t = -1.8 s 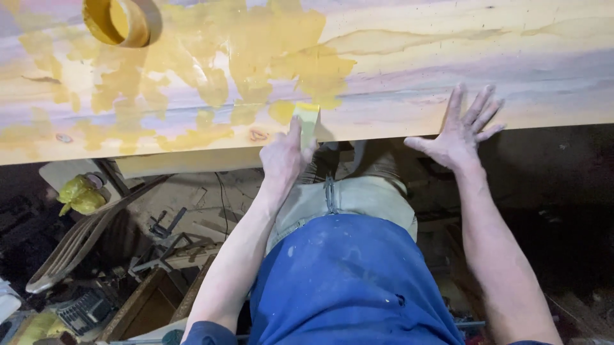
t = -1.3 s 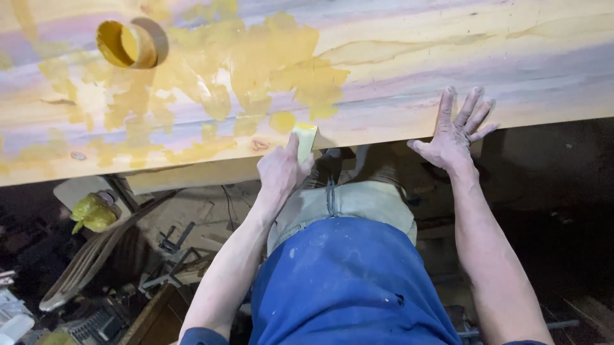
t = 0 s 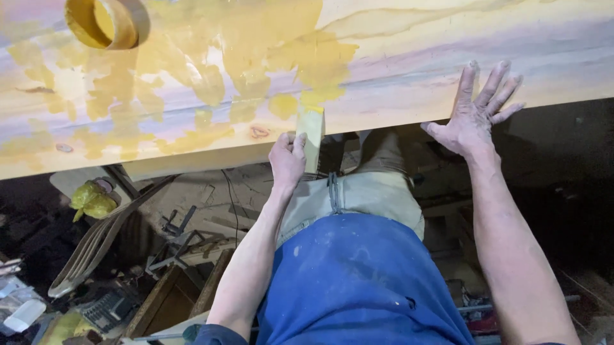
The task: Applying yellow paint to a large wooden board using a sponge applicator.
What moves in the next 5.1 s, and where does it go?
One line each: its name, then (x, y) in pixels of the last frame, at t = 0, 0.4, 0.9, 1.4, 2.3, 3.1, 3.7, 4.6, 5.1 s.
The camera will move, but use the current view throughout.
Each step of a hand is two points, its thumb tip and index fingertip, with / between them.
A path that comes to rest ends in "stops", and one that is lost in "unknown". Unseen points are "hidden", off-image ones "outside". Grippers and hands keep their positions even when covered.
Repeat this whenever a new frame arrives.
pale yellow flat applicator: (309, 129) (312, 117) (307, 119) (340, 110) (321, 117) (333, 120) (332, 115) (324, 144) (305, 143)
left hand: (302, 135)/(298, 148) (313, 126)/(305, 112) (305, 137)/(284, 125) (335, 132)/(329, 108) (313, 133)/(315, 105) (337, 142)/(321, 111) (344, 128)/(320, 108) (328, 163)/(316, 140) (312, 156)/(293, 137)
right hand: (422, 128)/(472, 64) (417, 127)/(470, 65) (419, 129)/(472, 66) (417, 127)/(468, 64) (415, 128)/(465, 67) (417, 129)/(464, 65) (415, 133)/(466, 68) (432, 136)/(462, 65) (418, 138)/(466, 73)

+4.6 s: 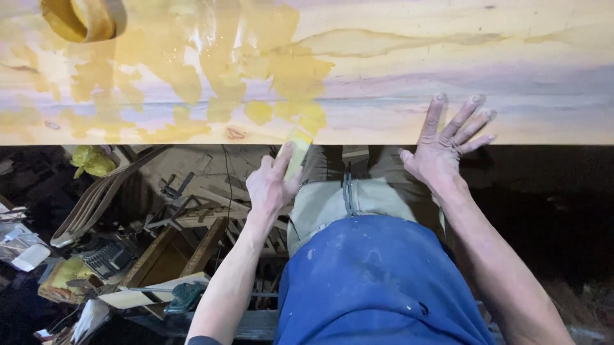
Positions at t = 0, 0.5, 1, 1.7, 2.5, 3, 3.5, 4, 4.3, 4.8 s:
pale yellow flat applicator: (297, 151) (279, 148) (273, 155) (241, 154) (240, 156) (235, 148) (227, 162) (228, 151) (224, 159) (190, 162)
left hand: (299, 170)/(289, 147) (284, 162)/(269, 141) (278, 166)/(266, 144) (252, 168)/(235, 151) (250, 169)/(234, 153) (243, 161)/(230, 145) (235, 175)/(222, 159) (237, 165)/(220, 149) (235, 171)/(218, 157) (202, 169)/(185, 160)
right hand: (403, 156)/(438, 93) (392, 154)/(442, 100) (392, 152)/(441, 99) (401, 154)/(450, 99) (438, 58)/(471, 46) (431, 60)/(463, 47) (427, 60)/(463, 47) (431, 61)/(463, 46) stops

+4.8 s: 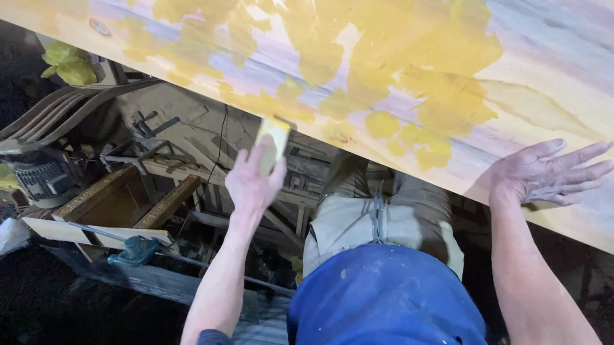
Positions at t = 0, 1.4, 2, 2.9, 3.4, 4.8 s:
pale yellow flat applicator: (272, 143) (259, 138) (296, 124) (141, 62) (150, 41) outside
left hand: (282, 155)/(268, 138) (257, 160)/(254, 135) (278, 132)/(303, 119) (130, 78)/(133, 63) (130, 50)/(154, 35) (606, 132)/outside
right hand: (564, 144)/(607, 148) (576, 147)/outside (568, 140)/outside (564, 167)/(563, 175) (541, 164)/(570, 170) outside

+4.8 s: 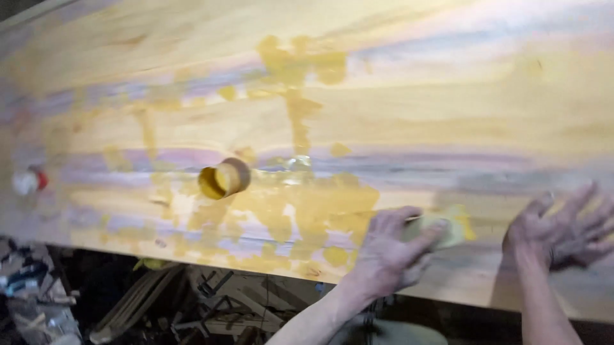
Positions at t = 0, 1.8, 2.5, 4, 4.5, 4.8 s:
pale yellow flat applicator: (443, 228) (230, 213) (383, 211) (381, 196) (372, 219) (388, 215)
cup of yellow paint: (221, 179) (237, 182) (233, 176) stops
left hand: (424, 239)/(422, 230) (227, 220)/(226, 203) (380, 228)/(375, 208) (394, 216)/(375, 196) (385, 233)/(367, 212) (399, 227)/(382, 211)

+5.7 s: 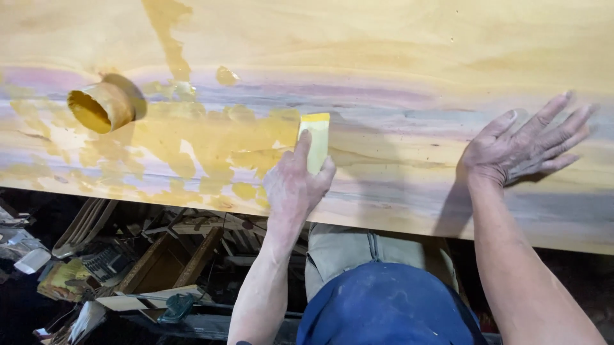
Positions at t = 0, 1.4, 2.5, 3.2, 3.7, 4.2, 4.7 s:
pale yellow flat applicator: (314, 141) (252, 112) (247, 132) (226, 113) (254, 107) (261, 81) (273, 102)
left hand: (323, 158)/(301, 132) (265, 125)/(249, 103) (253, 145)/(238, 119) (235, 122)/(230, 117) (265, 124)/(252, 113) (273, 98)/(256, 111) (278, 110)/(261, 111)

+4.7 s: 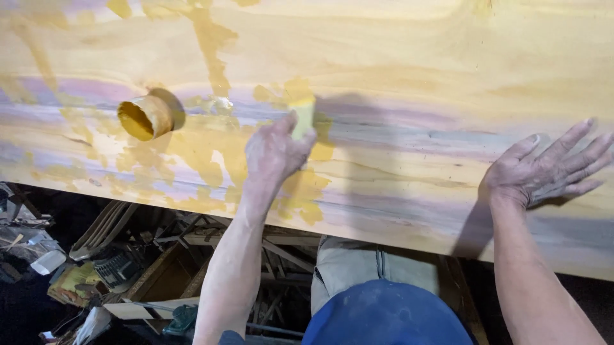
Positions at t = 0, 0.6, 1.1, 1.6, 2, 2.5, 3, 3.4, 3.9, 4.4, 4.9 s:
pale yellow flat applicator: (302, 117) (251, 109) (275, 125) (229, 111) (380, 164) (113, 149) (147, 132) (149, 131) (151, 152) (175, 154) outside
cup of yellow paint: (145, 117) (145, 117) (145, 117) (145, 117) (145, 117) (145, 117) (145, 117) (145, 117) (150, 122) (126, 105) (126, 91)
left hand: (307, 125)/(290, 124) (263, 115)/(254, 125) (286, 134)/(266, 125) (245, 110)/(244, 128) (383, 174)/(365, 156) (128, 165)/(95, 148) (145, 145)/(135, 121) (159, 149)/(137, 131) (143, 160)/(156, 143) (195, 170)/(165, 125) outside
right hand: (537, 130)/(593, 118) (537, 132)/(590, 119) (530, 133)/(593, 117) (536, 134)/(596, 119) (530, 133)/(597, 114) (536, 135)/(576, 127) (530, 137)/(583, 121) (533, 137)/(586, 119) (528, 32)/(556, 35) outside (512, 3)/outside

